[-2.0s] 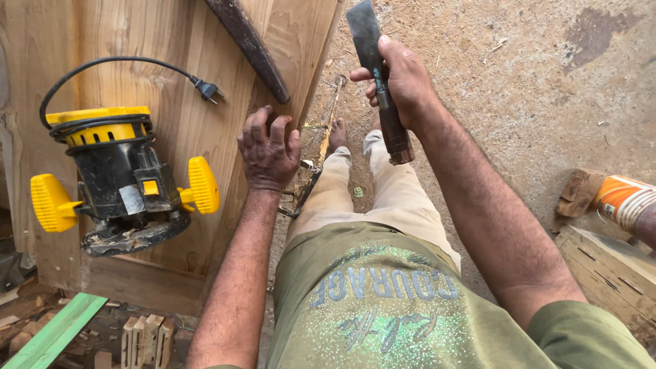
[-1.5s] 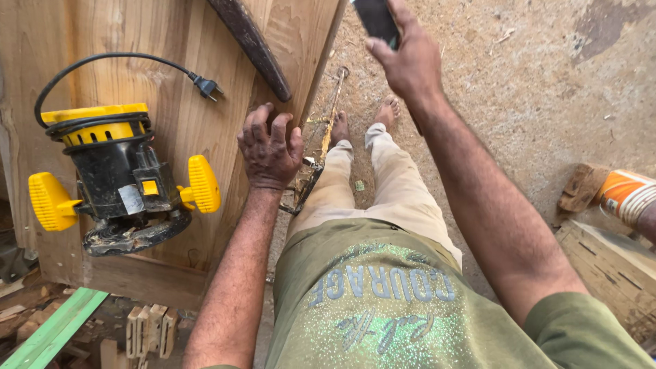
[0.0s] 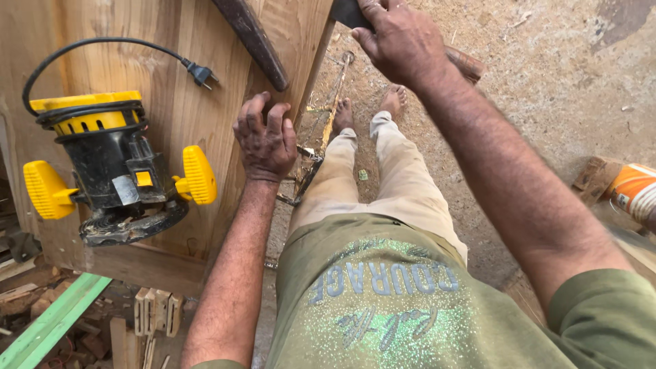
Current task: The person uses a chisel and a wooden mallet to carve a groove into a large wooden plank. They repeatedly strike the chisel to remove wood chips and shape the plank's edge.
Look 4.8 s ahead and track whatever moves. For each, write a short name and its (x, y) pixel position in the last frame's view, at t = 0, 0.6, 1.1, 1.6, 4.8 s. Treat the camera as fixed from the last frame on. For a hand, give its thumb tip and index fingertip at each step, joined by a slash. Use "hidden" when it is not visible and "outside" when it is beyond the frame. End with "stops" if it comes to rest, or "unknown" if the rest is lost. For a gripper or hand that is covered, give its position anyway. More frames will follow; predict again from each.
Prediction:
wood-handled chisel: (408, 39) (404, 64) (334, 192) (201, 220) hidden
dark wooden club mallet: (244, 25) (244, 25) (244, 25) hidden (373, 246)
left hand: (288, 123)/(284, 106) (287, 118)/(279, 96) (373, 193)/(342, 177) (244, 194)/(216, 188) unknown
right hand: (355, 32)/outside outside/(401, 3) (298, 74)/(311, 72) (288, 23)/(290, 28) (396, 216)/(415, 216)

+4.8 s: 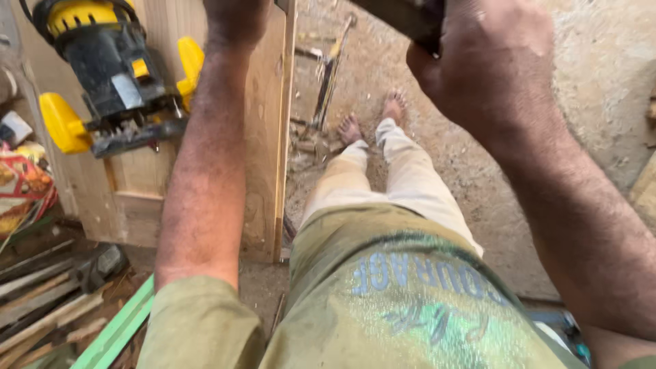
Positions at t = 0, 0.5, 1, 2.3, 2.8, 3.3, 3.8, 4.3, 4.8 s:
wood-handled chisel: hidden hidden hidden (227, 32) (276, 171) (370, 60) outside (354, 86) (363, 2)
dark wooden club mallet: (390, 12) (381, 39) (354, 49) (401, 34) (245, 38) (237, 54) stops
right hand: (421, 38)/(442, 3) (414, 62)/outside (409, 70)/(418, 23) (402, 121)/(441, 69) (286, 81)/(286, 61) (354, 35)/(345, 34) outside (346, 72)/(356, 82) outside

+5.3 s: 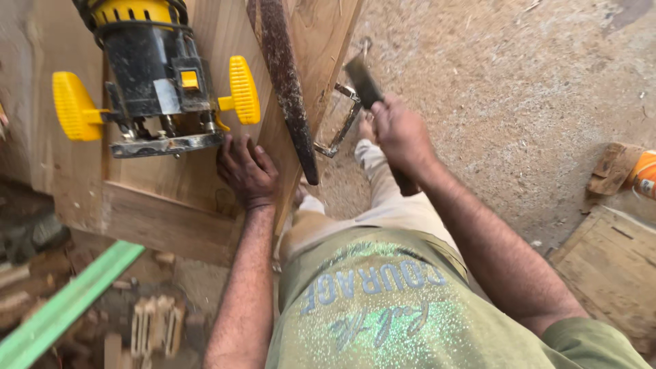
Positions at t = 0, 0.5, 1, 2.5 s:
wood-handled chisel: (381, 123) (388, 199) (397, 199) (281, 281)
left hand: (258, 147)/(244, 136) (247, 179)/(241, 168) (241, 301)/(223, 299) (320, 270)/(295, 255)
right hand: (377, 109)/(374, 112) (387, 181)/(382, 178) (390, 181)/(388, 181) (314, 163)/(326, 141)

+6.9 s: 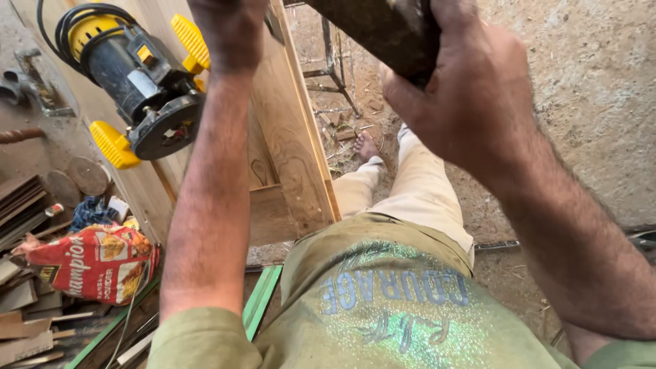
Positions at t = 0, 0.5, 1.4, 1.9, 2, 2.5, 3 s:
wood-handled chisel: (271, 21) (273, 31) (263, 52) (257, 65) hidden hidden hidden
dark wooden club mallet: (364, 23) (354, 41) (325, 66) (340, 87) (328, 76) (313, 87) (322, 99)
left hand: outside/(255, 7) outside/(244, 22) (287, 53)/(287, 53) (292, 61)/(284, 66) (304, 62)/(302, 71) (296, 76)/(293, 71) (301, 76)/(305, 84)
right hand: (401, 62)/outside (407, 83)/(420, 39) (402, 97)/(418, 71) (396, 126)/(421, 95) (410, 112)/(423, 88) (416, 128)/(430, 106) (416, 154)/(429, 127)

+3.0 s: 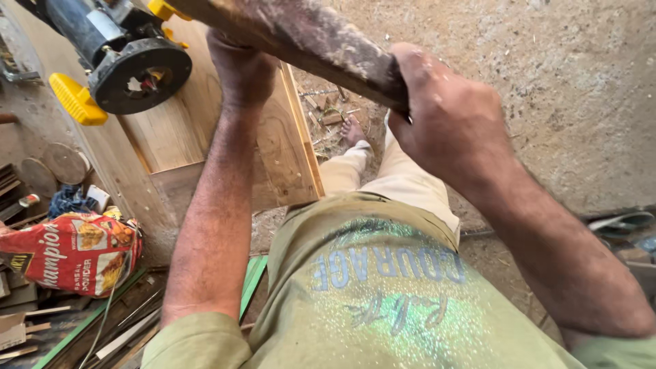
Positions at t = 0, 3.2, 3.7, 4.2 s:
dark wooden club mallet: (292, 36) (355, 149) (361, 163) (357, 176)
left hand: (274, 24)/(279, 31) (290, 100)/(299, 100) (299, 115)/(310, 113) unknown
right hand: (392, 99)/(403, 63) (420, 180)/(430, 162) (418, 188)/(431, 173) (411, 201)/(428, 185)

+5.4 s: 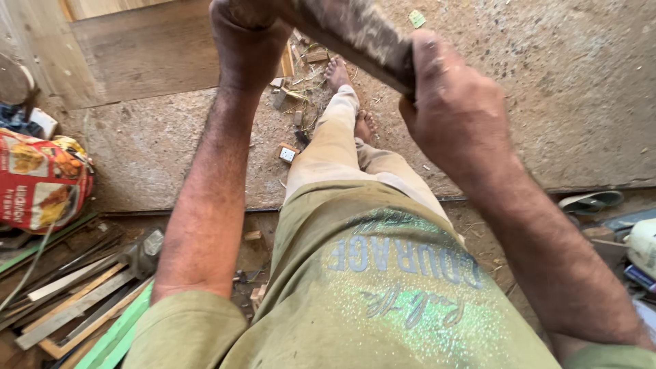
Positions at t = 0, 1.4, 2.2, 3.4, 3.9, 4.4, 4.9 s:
wood-handled chisel: (251, 12) (237, 8) (247, 27) hidden hidden (380, 83) (358, 119)
dark wooden club mallet: (338, 29) (352, 38) (340, 47) (287, 51) (278, 45) (443, 42) (451, 80)
left hand: (286, 8)/(279, 27) (266, 4)/(265, 22) (277, 25)/(279, 21) (283, 46)/(278, 50) (280, 62)/(280, 58) (405, 74)/(389, 62) (378, 111)/(368, 101)
right hand: (406, 79)/(420, 48) (411, 101)/(430, 61) (410, 104)/(435, 70) (404, 108)/(416, 80) (402, 110)/(415, 87) (451, 133)/(480, 93) (447, 155)/(473, 129)

